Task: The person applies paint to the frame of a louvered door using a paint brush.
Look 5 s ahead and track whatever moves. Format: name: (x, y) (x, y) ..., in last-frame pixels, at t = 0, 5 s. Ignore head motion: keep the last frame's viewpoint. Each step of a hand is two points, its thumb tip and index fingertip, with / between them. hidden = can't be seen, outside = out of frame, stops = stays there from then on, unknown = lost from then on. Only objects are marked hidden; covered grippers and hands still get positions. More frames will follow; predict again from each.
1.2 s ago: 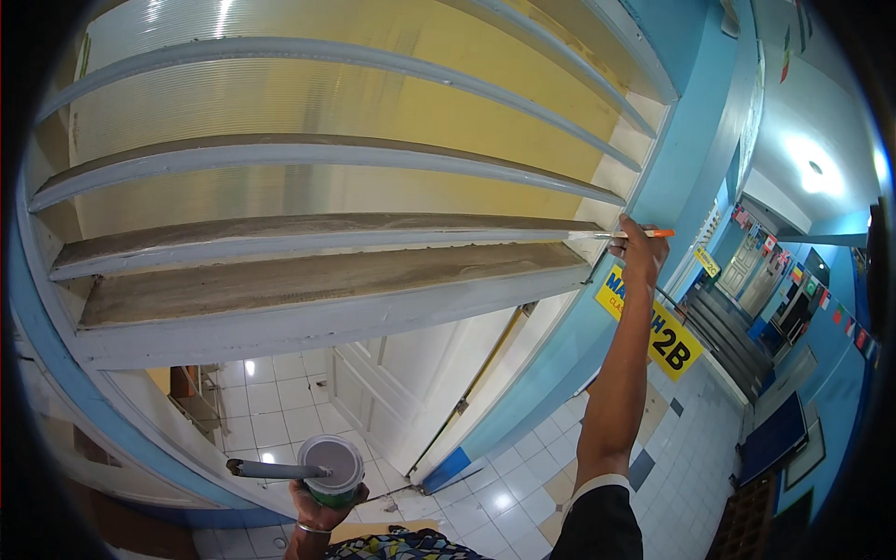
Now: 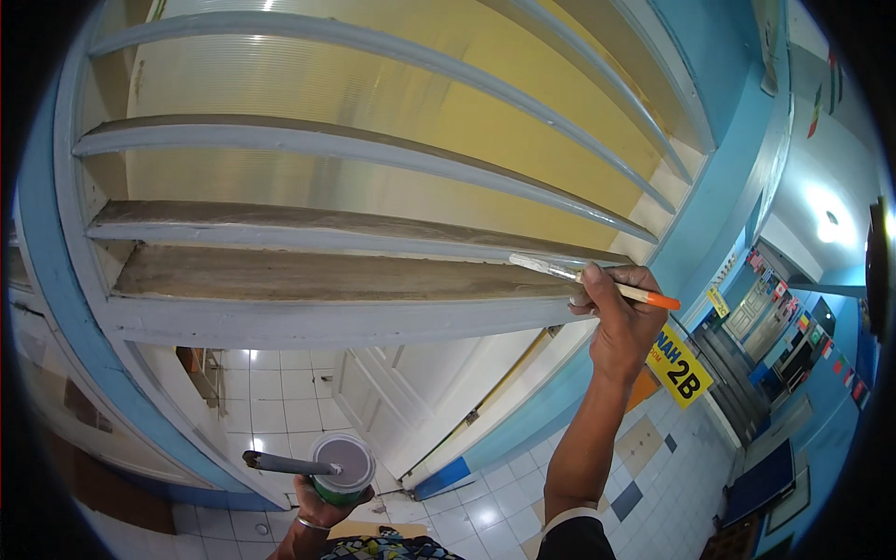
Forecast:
paint brush with orange-tipped handle: (595, 281) (626, 310)
right hand: (594, 268)/(605, 277) (625, 302)/(636, 294)

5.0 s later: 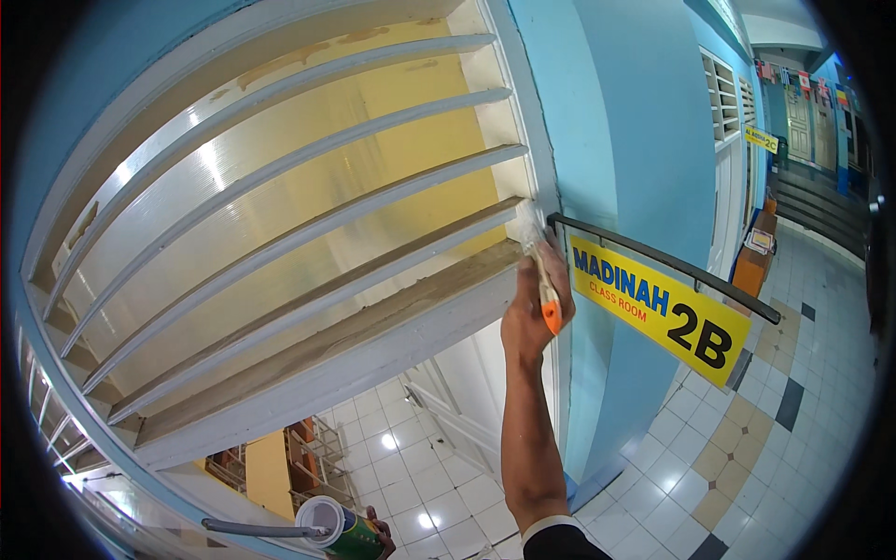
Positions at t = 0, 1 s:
paint brush with orange-tipped handle: (542, 273) (431, 363)
right hand: (533, 263)/(542, 242) (408, 363)/(415, 337)

